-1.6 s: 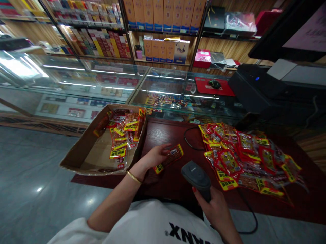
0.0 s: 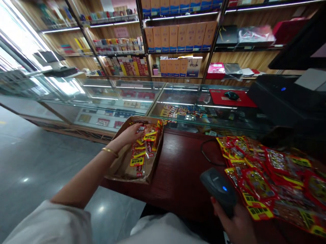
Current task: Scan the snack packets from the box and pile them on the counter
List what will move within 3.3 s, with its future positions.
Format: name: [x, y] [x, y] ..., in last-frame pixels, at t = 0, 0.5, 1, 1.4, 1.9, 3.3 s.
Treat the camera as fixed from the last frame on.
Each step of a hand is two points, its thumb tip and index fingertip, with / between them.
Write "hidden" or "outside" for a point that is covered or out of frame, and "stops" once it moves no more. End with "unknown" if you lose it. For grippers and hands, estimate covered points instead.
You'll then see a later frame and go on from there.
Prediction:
black handheld barcode scanner: [219, 189] [221, 191] [217, 190] [222, 189] [227, 193] [209, 194]
clear packet of dark snack: hidden hidden hidden [152, 125] [185, 158] [185, 157]
yellow-ended snack packet: hidden [149, 143] [138, 159] stops
left hand: [145, 132]/[143, 126] [143, 147]/[143, 144] unknown
right hand: [212, 199]/[213, 205] [214, 203]/[217, 213] [209, 202]/[210, 204] [216, 201]/[215, 202] [220, 202]/[220, 206] [208, 206]/[207, 207]

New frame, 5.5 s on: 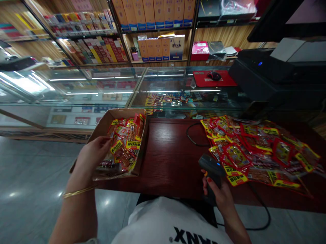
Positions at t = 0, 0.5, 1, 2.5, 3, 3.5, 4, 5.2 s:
black handheld barcode scanner: [212, 171] [212, 171] [211, 171] [213, 172] [211, 171] [205, 165] [201, 160] [221, 177]
yellow-ended snack packet: [122, 154] [123, 154] [110, 151] [176, 144] [166, 144] [168, 138] [167, 139] [238, 131]
left hand: [115, 144]/[114, 146] [127, 152]/[116, 147] [115, 149]/[100, 134] [174, 144]/[174, 136] [166, 138]/[169, 137] [171, 140]/[172, 136] [163, 136]/[169, 135] [230, 131]/[235, 132]
right hand: [207, 176]/[202, 172] [206, 176]/[202, 171] [206, 176]/[202, 172] [208, 179]/[203, 174] [206, 177]/[201, 172] [200, 173]/[201, 178] [196, 167]/[194, 166] [213, 185]/[213, 191]

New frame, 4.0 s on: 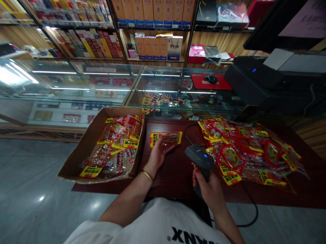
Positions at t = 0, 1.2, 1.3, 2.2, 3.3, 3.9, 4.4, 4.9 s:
black handheld barcode scanner: [200, 161] [219, 177] [225, 180] [206, 171] [208, 172] [215, 175] [213, 175] [209, 174]
yellow-ended snack packet: [166, 140] [234, 133] [252, 136] hidden hidden hidden hidden hidden
yellow-ended snack packet: hidden hidden hidden [119, 133] hidden [177, 156] [166, 148] [170, 144]
left hand: [162, 137]/[167, 136] [227, 133]/[232, 134] [246, 131]/[252, 133] [110, 135]/[110, 133] unknown
right hand: [195, 168]/[192, 167] [212, 186]/[212, 192] [216, 188]/[216, 196] [202, 181]/[201, 184] [204, 183]/[202, 181] [209, 185]/[209, 191] [208, 184]/[207, 189] [205, 185]/[203, 183]

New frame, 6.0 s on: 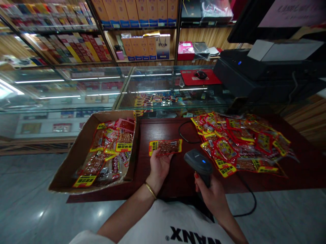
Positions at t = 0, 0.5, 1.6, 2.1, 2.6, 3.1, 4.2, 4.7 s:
black handheld barcode scanner: [200, 165] [200, 165] [212, 169] [208, 169] [209, 169] [208, 170] [203, 171] [205, 171]
yellow-ended snack packet: [166, 146] [167, 146] [252, 120] stops
yellow-ended snack packet: [125, 138] [125, 138] [125, 138] [125, 138] [125, 138] [129, 127] [168, 148] [168, 147]
left hand: [161, 148]/[164, 144] [163, 145]/[167, 142] [174, 146]/[177, 144] [99, 134]/[102, 133] [116, 137]/[125, 133] [127, 124]/[125, 130] [166, 153]/[171, 144] [171, 157]/[170, 142]
right hand: [195, 175]/[197, 182] [197, 175]/[198, 182] [204, 181]/[205, 189] [201, 179]/[202, 188] [202, 180]/[203, 188] [201, 181]/[202, 188] [199, 182]/[199, 183] [200, 181]/[199, 182]

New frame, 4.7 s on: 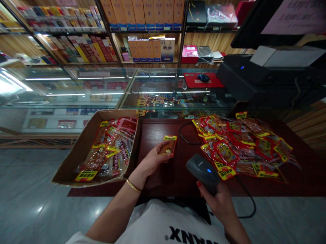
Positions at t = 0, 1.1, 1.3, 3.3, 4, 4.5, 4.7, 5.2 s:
black handheld barcode scanner: [203, 172] [204, 172] [199, 171] [225, 183] [203, 173] [202, 173] [203, 173] [203, 171]
yellow-ended snack packet: [168, 146] [164, 144] [169, 148] [230, 136] hidden hidden hidden hidden
small red square snack packet: [127, 125] [127, 125] [127, 125] [127, 125] [127, 125] [127, 124] [126, 124] [162, 144]
left hand: [171, 157]/[170, 142] [167, 154]/[167, 143] [167, 152]/[170, 145] [225, 140]/[230, 131] unknown
right hand: [198, 182]/[197, 183] [199, 181]/[198, 180] [196, 181]/[195, 176] [216, 190]/[214, 196] [195, 183]/[196, 187] [196, 182]/[196, 186] [197, 182]/[197, 184] [197, 180]/[196, 181]

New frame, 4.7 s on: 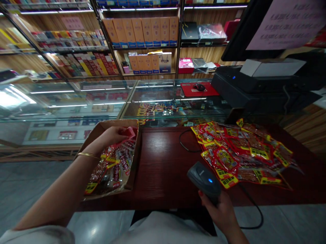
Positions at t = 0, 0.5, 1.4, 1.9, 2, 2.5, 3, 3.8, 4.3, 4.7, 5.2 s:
black handheld barcode scanner: [205, 182] [205, 179] [203, 181] [204, 180] [204, 180] [200, 180] [193, 182] [196, 181] [210, 184] [208, 178] [193, 176]
small red square snack packet: [128, 134] [163, 153] [167, 152] [167, 153] [169, 153] [166, 154] [165, 153] [165, 152] [229, 129] hidden hidden
left hand: [131, 139]/[130, 135] [163, 153]/[154, 135] [168, 153]/[171, 157] [168, 161]/[168, 150] [165, 159]/[165, 148] [168, 151]/[164, 143] [164, 147]/[164, 145] [165, 145]/[164, 142] [226, 131]/[221, 125] [195, 148]/[197, 143] [128, 138]/[129, 136]
right hand: [199, 192]/[199, 194] [199, 189]/[198, 190] [200, 191]/[198, 187] [200, 190]/[199, 187] [201, 190]/[199, 187] [199, 191]/[197, 186] [191, 191]/[190, 185] [195, 191]/[193, 185] [208, 193]/[205, 186] [203, 187]/[203, 192] [191, 186]/[191, 183]

